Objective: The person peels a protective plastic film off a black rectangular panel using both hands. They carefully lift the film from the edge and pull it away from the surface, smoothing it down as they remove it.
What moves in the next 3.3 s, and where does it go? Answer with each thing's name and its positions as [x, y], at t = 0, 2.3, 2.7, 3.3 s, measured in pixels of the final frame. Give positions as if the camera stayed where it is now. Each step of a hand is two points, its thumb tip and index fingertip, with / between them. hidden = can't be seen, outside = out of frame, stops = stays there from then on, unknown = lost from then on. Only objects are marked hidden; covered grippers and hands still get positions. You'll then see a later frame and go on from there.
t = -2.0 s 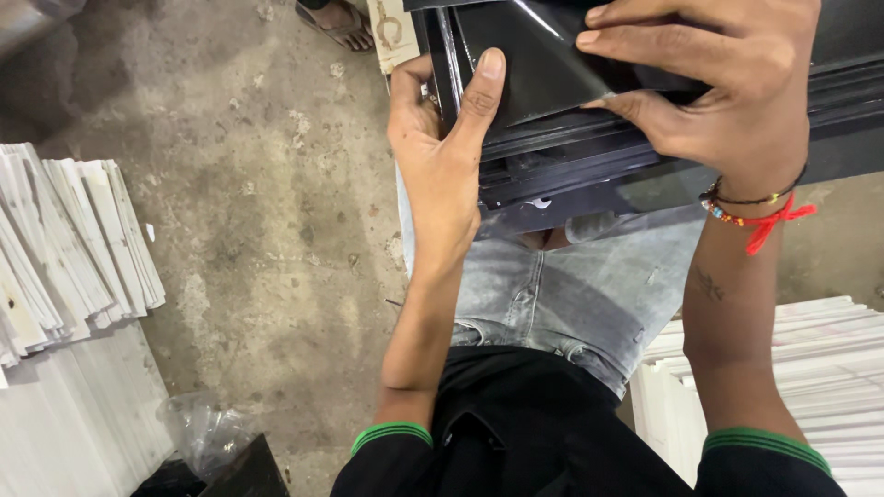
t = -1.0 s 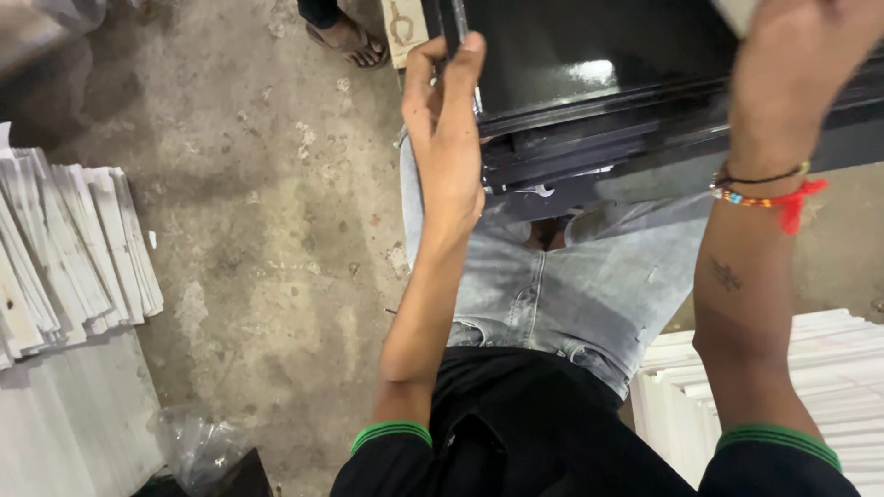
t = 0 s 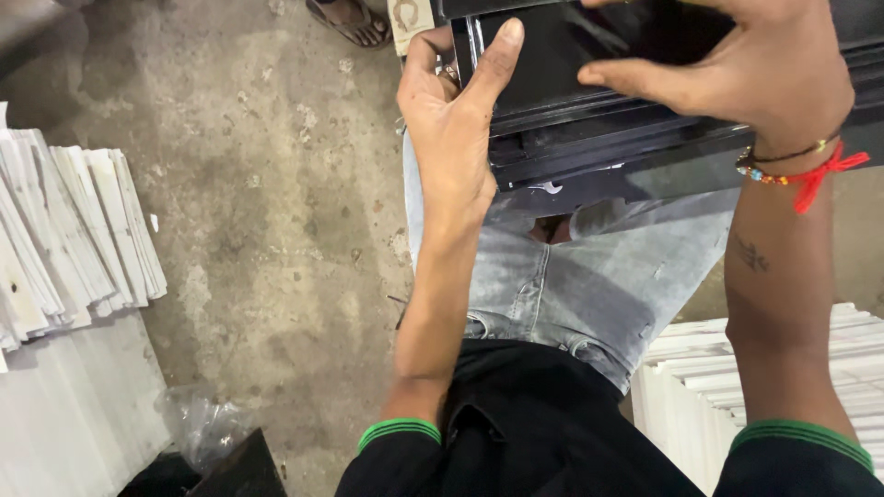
bunch of glossy black sheets: [622, 21] [595, 9] [629, 13] [603, 33]
left hand: [509, 38]/[481, 35] [509, 60]/[481, 36] [507, 59]/[487, 41] [496, 20]/[491, 47]
right hand: [604, 79]/[629, 8] outside/[664, 11] [612, 33]/[629, 2] [653, 65]/[696, 13]

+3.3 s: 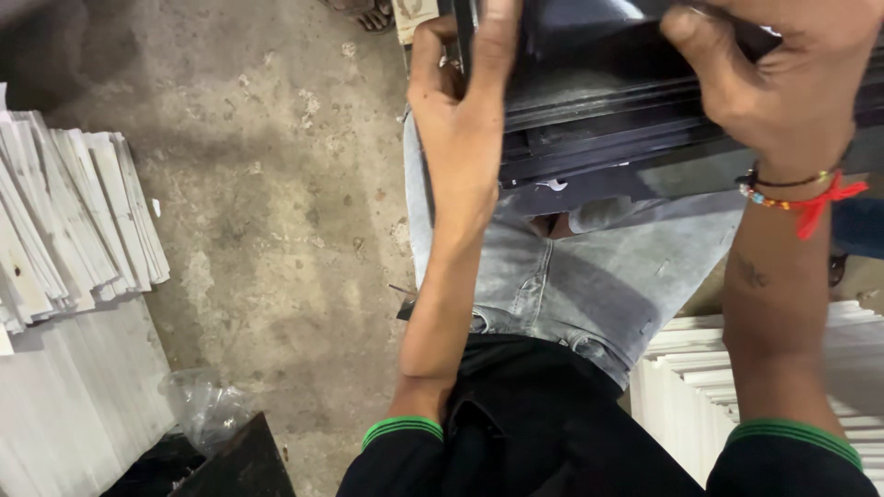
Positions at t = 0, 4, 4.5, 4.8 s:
left hand: [498, 12]/[493, 41] [523, 9]/[503, 13] [506, 32]/[501, 34] [520, 29]/[504, 25]

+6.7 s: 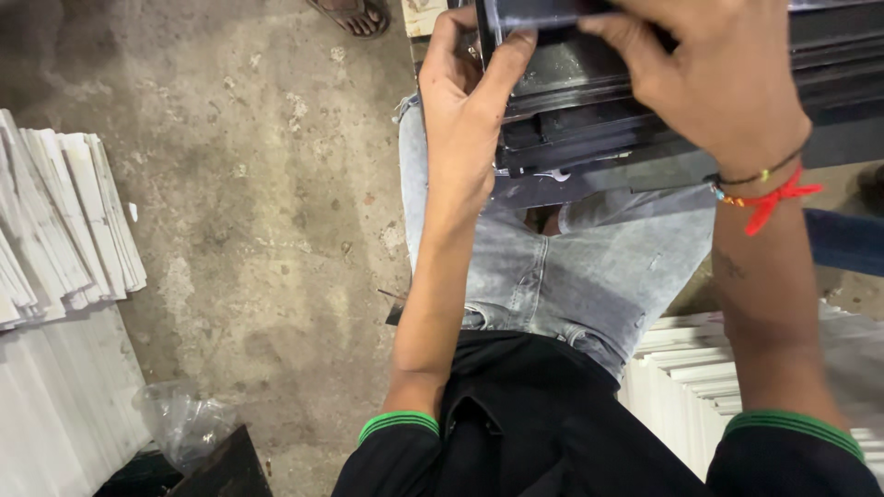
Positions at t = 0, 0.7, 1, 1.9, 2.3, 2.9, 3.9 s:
bunch of glossy black sheets: [580, 11] [633, 35] [705, 30] [647, 15] [622, 8] hidden [657, 12]
left hand: [526, 33]/[510, 29] [538, 11]/[500, 15] [507, 13]/[504, 36] [519, 26]/[509, 24] [521, 30]/[511, 25] [530, 17]/[508, 30] [526, 26]/[512, 36]
right hand: [636, 34]/[649, 32] [646, 44]/[680, 43] [649, 19]/[649, 14] unknown

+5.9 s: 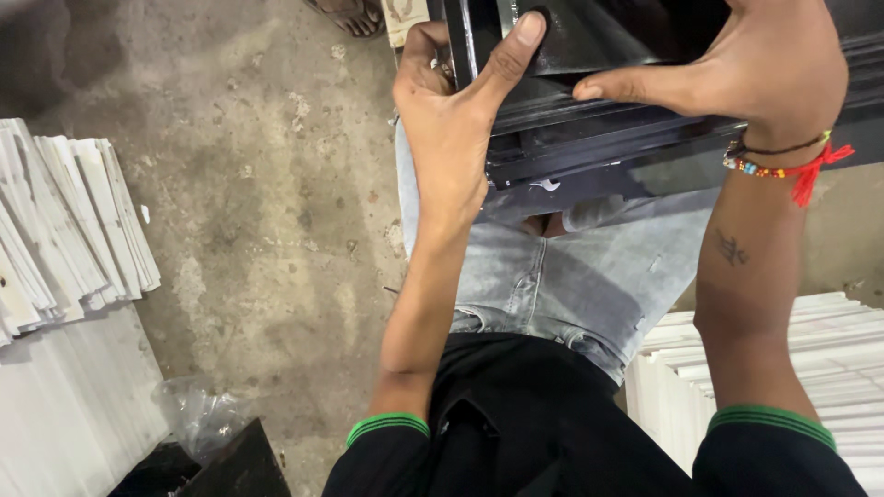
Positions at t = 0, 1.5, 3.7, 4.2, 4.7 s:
bunch of glossy black sheets: [622, 30] [857, 3] hidden [672, 1] [622, 15]
left hand: [526, 28]/[485, 35] [489, 23]/[480, 50] [491, 28]/[480, 54] [503, 46]/[490, 38] [512, 41]/[495, 25]
right hand: [619, 93]/[658, 6] outside/[819, 8] unknown

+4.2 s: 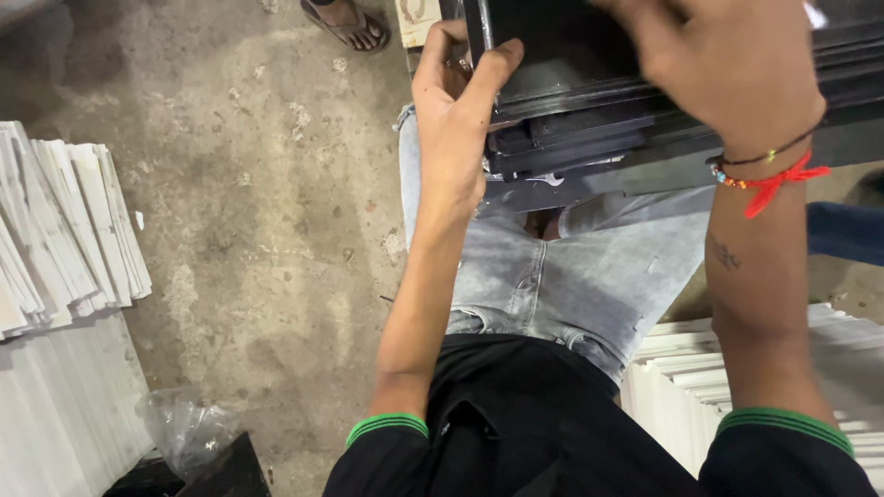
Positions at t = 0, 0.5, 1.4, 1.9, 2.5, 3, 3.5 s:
bunch of glossy black sheets: [663, 11] [617, 23] [615, 39] [589, 12] outside hidden hidden
left hand: [506, 51]/[493, 44] [514, 45]/[498, 31] [507, 25]/[492, 57] [503, 42]/[503, 35] [544, 61]/[515, 18] [523, 63]/[507, 26] [522, 54]/[498, 21]
right hand: [654, 4]/[653, 3] [588, 63]/[617, 5] [576, 103]/[590, 21] [592, 64]/[607, 19] [648, 2]/[651, 7] outside unknown

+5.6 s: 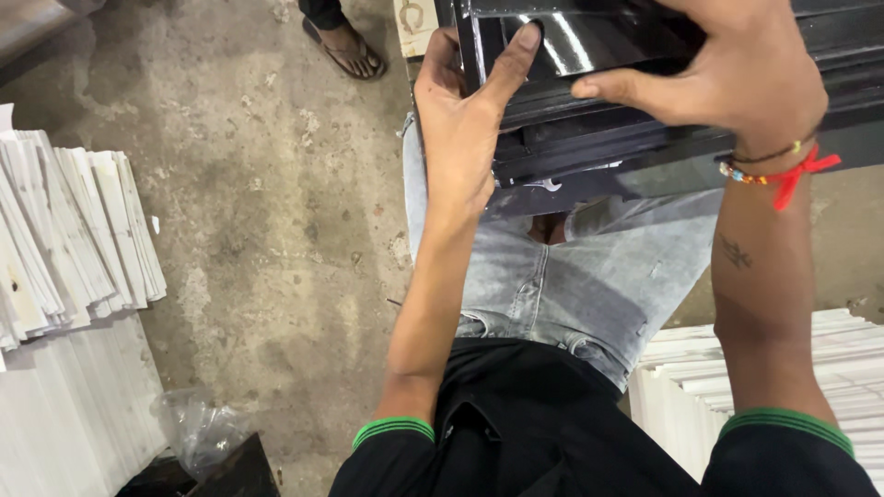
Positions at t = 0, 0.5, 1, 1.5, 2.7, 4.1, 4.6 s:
bunch of glossy black sheets: [615, 34] [605, 17] [613, 14] hidden [630, 33] hidden [610, 23]
left hand: [525, 39]/[504, 43] [490, 28]/[496, 54] [492, 36]/[496, 55] [496, 39]/[490, 57] [513, 43]/[505, 42] [485, 22]/[491, 46] [516, 40]/[505, 37]
right hand: [596, 82]/outside [651, 47]/[654, 10] [669, 22]/[665, 22] unknown

